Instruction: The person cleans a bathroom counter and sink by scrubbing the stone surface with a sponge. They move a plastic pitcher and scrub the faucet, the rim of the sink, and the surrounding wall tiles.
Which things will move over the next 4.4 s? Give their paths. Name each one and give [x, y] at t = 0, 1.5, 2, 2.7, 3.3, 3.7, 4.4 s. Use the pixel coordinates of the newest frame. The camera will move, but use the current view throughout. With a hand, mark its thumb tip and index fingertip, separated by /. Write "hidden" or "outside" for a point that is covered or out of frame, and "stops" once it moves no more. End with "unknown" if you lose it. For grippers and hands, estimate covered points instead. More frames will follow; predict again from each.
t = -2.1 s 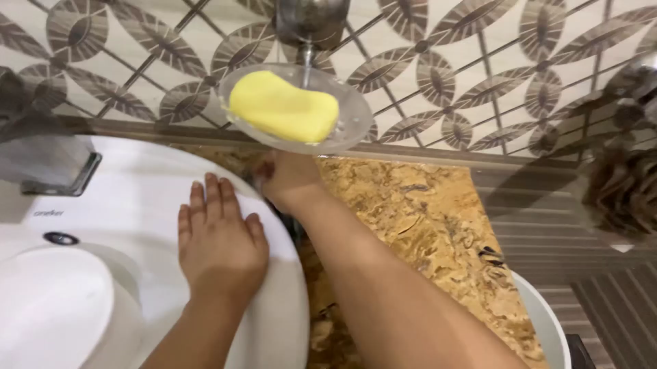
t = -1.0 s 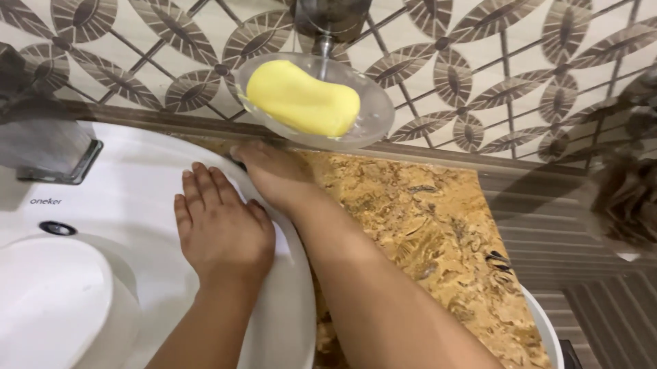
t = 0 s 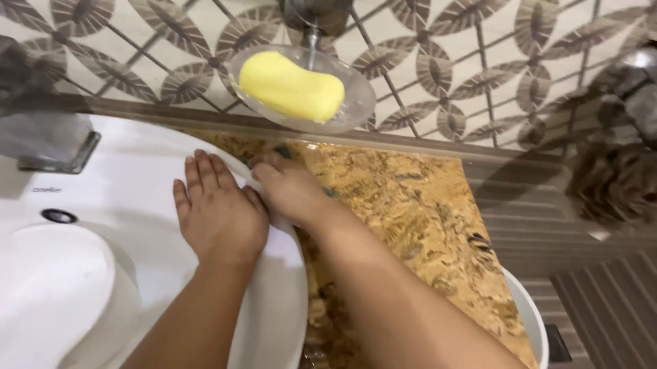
green scouring sponge: [289, 169] [290, 180] [256, 149] [317, 275] [292, 193] [311, 224] [303, 204]
left hand: [247, 189]/[211, 157] [261, 204]/[232, 164] [266, 199]/[241, 161] [279, 230]/[250, 189] [285, 228]/[260, 187] [282, 224]/[258, 184] [290, 232]/[264, 190]
right hand: [261, 169]/[257, 165] [285, 212]/[269, 185] [261, 177]/[240, 157] [313, 282]/[299, 251] [283, 212]/[276, 185] [297, 239]/[291, 211] [293, 228]/[282, 192]

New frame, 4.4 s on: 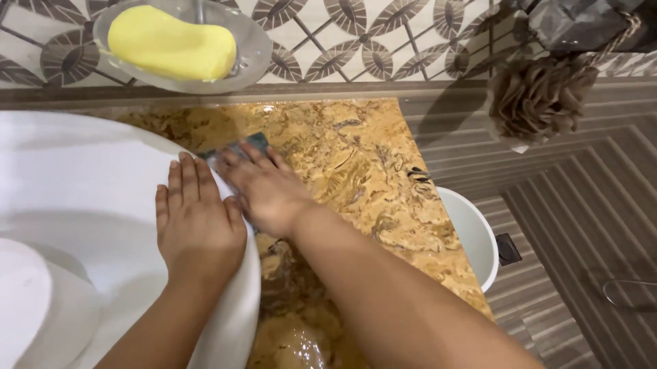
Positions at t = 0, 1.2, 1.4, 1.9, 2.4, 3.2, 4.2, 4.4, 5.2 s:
green scouring sponge: [242, 169] [247, 178] [244, 153] [275, 233] [265, 181] [314, 208] [301, 163] [267, 174] [275, 141]
left hand: [231, 200]/[195, 161] [237, 206]/[208, 164] [234, 204]/[209, 162] [234, 208]/[214, 167] [249, 195]/[231, 155] [244, 189]/[226, 149] [249, 187]/[228, 147] [249, 186]/[227, 148] [250, 181]/[226, 146]
right hand: [234, 196]/[217, 160] [236, 200]/[220, 161] [228, 173]/[216, 137] [259, 247]/[250, 205] [244, 198]/[239, 156] [298, 205]/[303, 170] [277, 162]/[282, 130] [246, 188]/[239, 151] [259, 142]/[252, 118]

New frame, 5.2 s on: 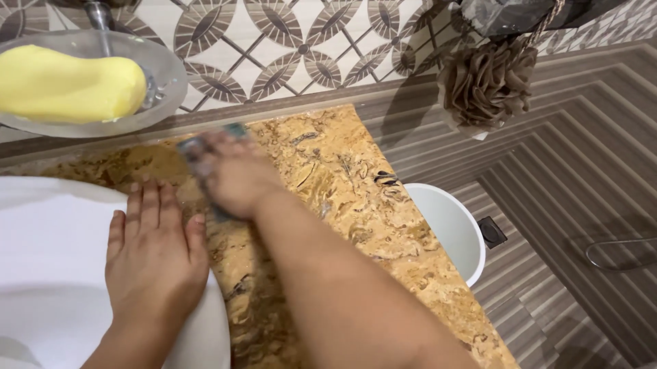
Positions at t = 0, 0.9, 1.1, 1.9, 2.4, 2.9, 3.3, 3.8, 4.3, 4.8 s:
green scouring sponge: [221, 167] [287, 220] [270, 263] [307, 301] [324, 236] [345, 231] [296, 252] [342, 203] [339, 257] [301, 245]
left hand: [196, 217]/[162, 183] [212, 243]/[183, 200] [246, 267]/[216, 224] [298, 303]/[260, 258] [302, 295]/[271, 255] [301, 298]/[271, 249] [294, 295]/[259, 247] [304, 294]/[265, 252] [295, 294]/[256, 251] [293, 287]/[257, 249]
right hand: [201, 172]/[191, 146] [257, 223]/[263, 181] [245, 278]/[242, 227] [305, 354]/[282, 290] [310, 253]/[296, 212] [334, 247]/[316, 204] [287, 271]/[265, 231] [325, 216]/[314, 174] [330, 279]/[303, 240] [294, 269]/[274, 225]

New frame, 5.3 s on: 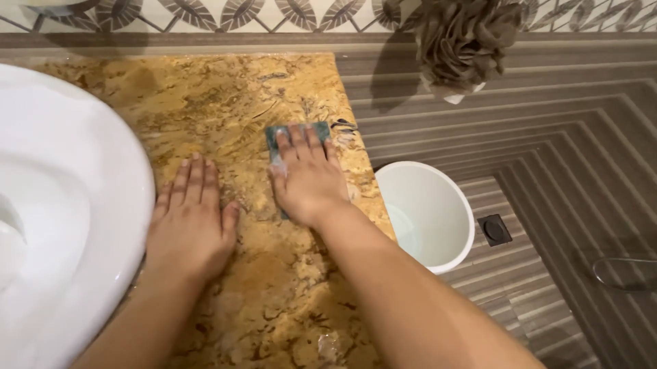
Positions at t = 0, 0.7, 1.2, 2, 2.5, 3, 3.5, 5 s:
green scouring sponge: [300, 162] [235, 247] [56, 260] outside outside outside outside [241, 228]
left hand: [231, 202]/[205, 162] [213, 222]/[210, 188] outside outside outside outside outside [183, 236]/[174, 186]
right hand: [274, 169]/[282, 133] [215, 250]/[211, 222] [69, 230]/[82, 218] outside outside outside outside [207, 257]/[239, 208]

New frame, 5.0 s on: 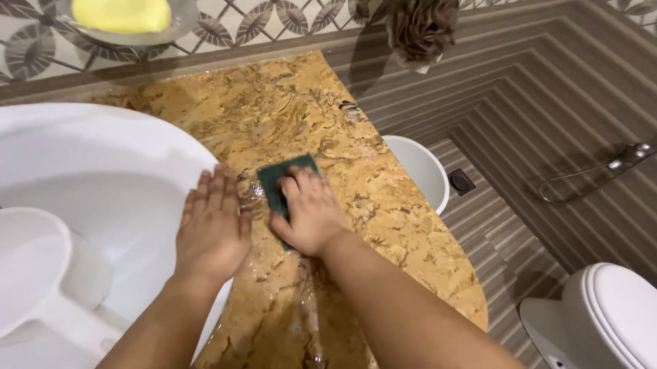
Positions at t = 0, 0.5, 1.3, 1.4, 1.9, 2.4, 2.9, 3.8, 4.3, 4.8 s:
green scouring sponge: [289, 195] [243, 180] [227, 138] [235, 163] [231, 152] [233, 150] [284, 159] [316, 153] [337, 171] [316, 172]
left hand: [246, 212]/[227, 176] [225, 187]/[205, 151] [221, 185]/[199, 152] [220, 183]/[197, 151] [225, 174]/[202, 146] [223, 164]/[200, 142] [227, 177]/[208, 150] [292, 174]/[269, 148] stops
right hand: [272, 220]/[282, 182] [238, 187]/[226, 157] [217, 151]/[208, 128] [228, 170]/[218, 143] [222, 167]/[208, 137] [223, 161]/[214, 134] [269, 167]/[262, 139] [301, 155]/[298, 130] [327, 174]/[320, 150] [306, 178]/[298, 152]

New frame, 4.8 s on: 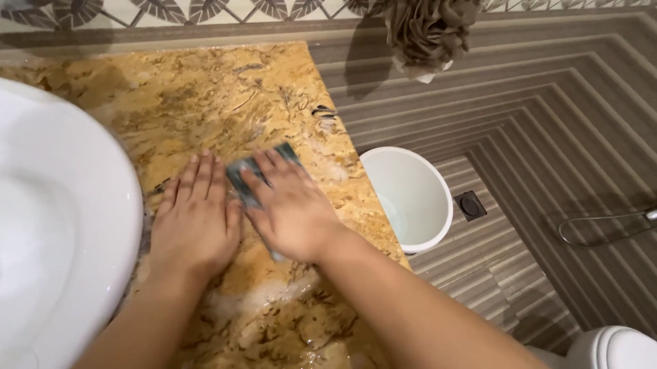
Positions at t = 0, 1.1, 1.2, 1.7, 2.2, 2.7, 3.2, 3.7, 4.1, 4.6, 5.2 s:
green scouring sponge: [269, 195] [320, 127] [315, 117] [345, 163] [315, 98] [329, 115] [345, 150] [314, 85] [306, 111] [289, 242] [234, 275]
left hand: [233, 199]/[213, 159] [264, 179]/[242, 135] [272, 175]/[252, 132] [292, 161]/[275, 126] [305, 152]/[285, 116] [302, 142]/[284, 112] [301, 140]/[284, 107] [303, 143]/[284, 109] [289, 134]/[280, 105] [259, 242]/[253, 215] [154, 333]/[146, 270]
right hand: [251, 203]/[251, 164] [292, 129]/[310, 98] [280, 115]/[303, 85] [317, 163]/[361, 134] [305, 88]/[333, 74] [309, 121]/[330, 93] [330, 153]/[355, 124] [303, 88]/[322, 65] [291, 128]/[287, 92] [274, 244]/[269, 207] [203, 291]/[203, 232]

